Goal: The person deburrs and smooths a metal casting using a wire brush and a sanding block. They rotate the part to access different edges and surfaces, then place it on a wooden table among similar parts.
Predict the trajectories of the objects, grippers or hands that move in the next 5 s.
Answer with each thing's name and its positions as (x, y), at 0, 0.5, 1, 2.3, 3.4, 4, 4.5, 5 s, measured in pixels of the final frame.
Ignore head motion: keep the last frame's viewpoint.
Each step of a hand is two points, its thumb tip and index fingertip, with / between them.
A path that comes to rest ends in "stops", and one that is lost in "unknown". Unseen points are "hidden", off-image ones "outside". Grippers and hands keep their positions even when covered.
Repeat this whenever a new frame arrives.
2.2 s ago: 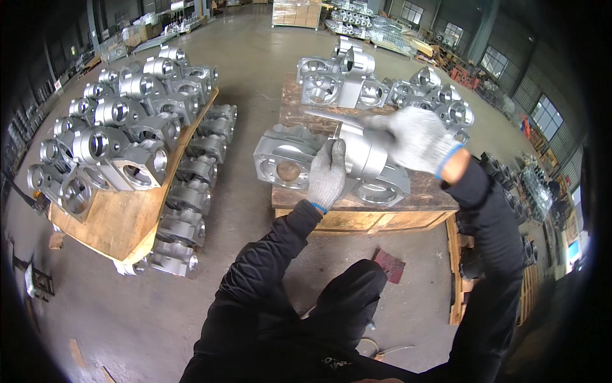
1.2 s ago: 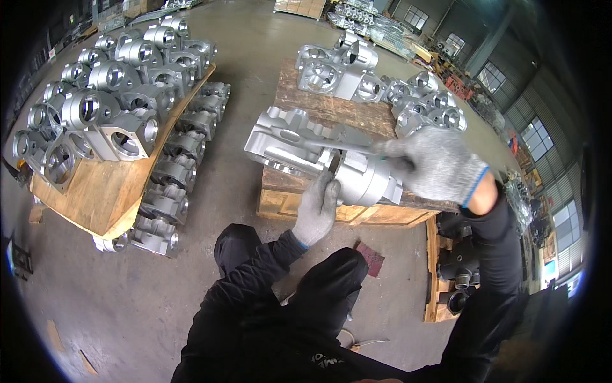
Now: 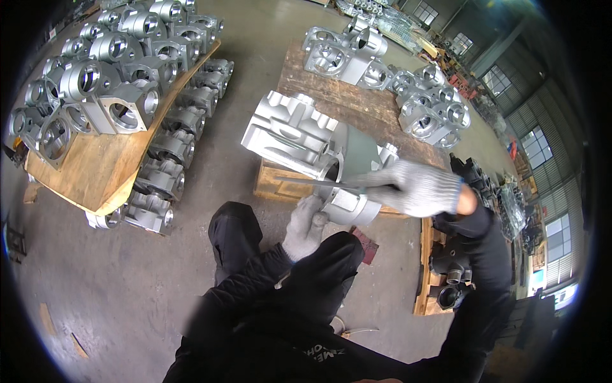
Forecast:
silver metal casting: (327, 151) (326, 153) (328, 154) (325, 120) (340, 125) (337, 133) (336, 132) (349, 122)
metal hand file: (325, 184) (340, 193) (329, 177) (366, 79) (360, 95) (373, 83) (347, 96) (336, 107)
left hand: (325, 217)/(321, 206) (326, 218)/(322, 205) (325, 218)/(320, 208) (360, 98)/(357, 98) (349, 115)/(345, 106) (342, 123)/(340, 117) (286, 105)/(288, 95) (314, 70)/(317, 60)
right hand: (376, 197)/(356, 185) (381, 205)/(360, 188) (383, 202)/(357, 184) (401, 112)/(391, 95) (391, 118)/(379, 105) (391, 91)/(384, 87) (383, 114)/(370, 104) (358, 134)/(350, 121)

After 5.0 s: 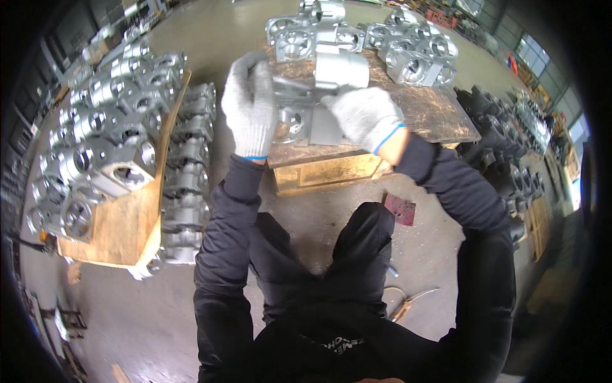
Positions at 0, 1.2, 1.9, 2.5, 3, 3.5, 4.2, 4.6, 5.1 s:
silver metal casting: (320, 101) (316, 97) (291, 117) (267, 147) (267, 151) (263, 152) (256, 153) (253, 154) (247, 157)
metal hand file: (308, 89) (389, 127) (374, 140) (354, 174) (359, 175) (362, 152) (358, 170) (354, 174) (362, 175)
left hand: (264, 67)/(263, 56) (267, 28)/(261, 35) (214, 86)/(225, 88) (198, 182)/(206, 172) (201, 190)/(209, 180) (198, 191)/(206, 180) (194, 191)/(202, 181) (193, 193)/(202, 183) (188, 196)/(195, 185)
right hand: (340, 106)/(328, 96) (384, 152)/(377, 149) (375, 173)/(374, 158) (361, 206)/(362, 185) (362, 203)/(365, 183) (368, 192)/(366, 174) (367, 192)/(360, 180) (365, 202)/(359, 188) (381, 204)/(375, 183)

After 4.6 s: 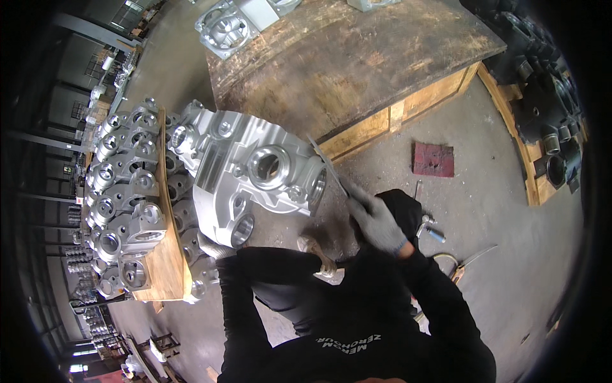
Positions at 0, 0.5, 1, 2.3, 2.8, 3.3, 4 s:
metal hand file: (330, 168) (340, 166) (338, 162) (351, 172) (347, 169) (328, 156) (336, 174)
right hand: (351, 203)/(345, 182) (377, 196)/(361, 172) (383, 196)/(366, 170) (383, 202)/(368, 177) (365, 209)/(361, 181) (339, 201)/(339, 176) (342, 213)/(342, 191)

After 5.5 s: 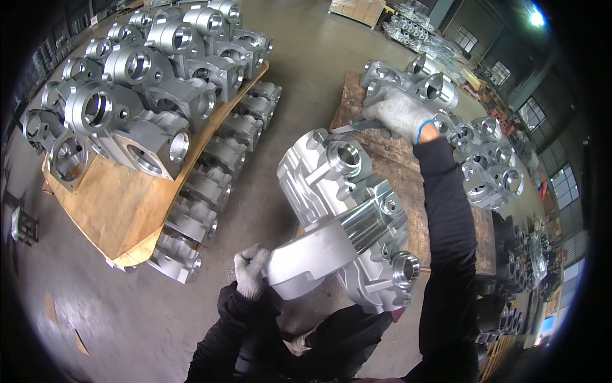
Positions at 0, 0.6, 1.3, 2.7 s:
silver metal casting: (346, 222) (344, 222) (340, 225) (330, 235)
metal hand file: (352, 127) (333, 130) (311, 130) (296, 145)
left hand: (267, 253)/(266, 260) (277, 254)/(274, 267) (285, 253)/(277, 270) (293, 256)/(290, 272)
right hand: (369, 127)/(359, 124) (343, 126)/(344, 127) (330, 130)/(330, 129) (315, 149)/(314, 147)

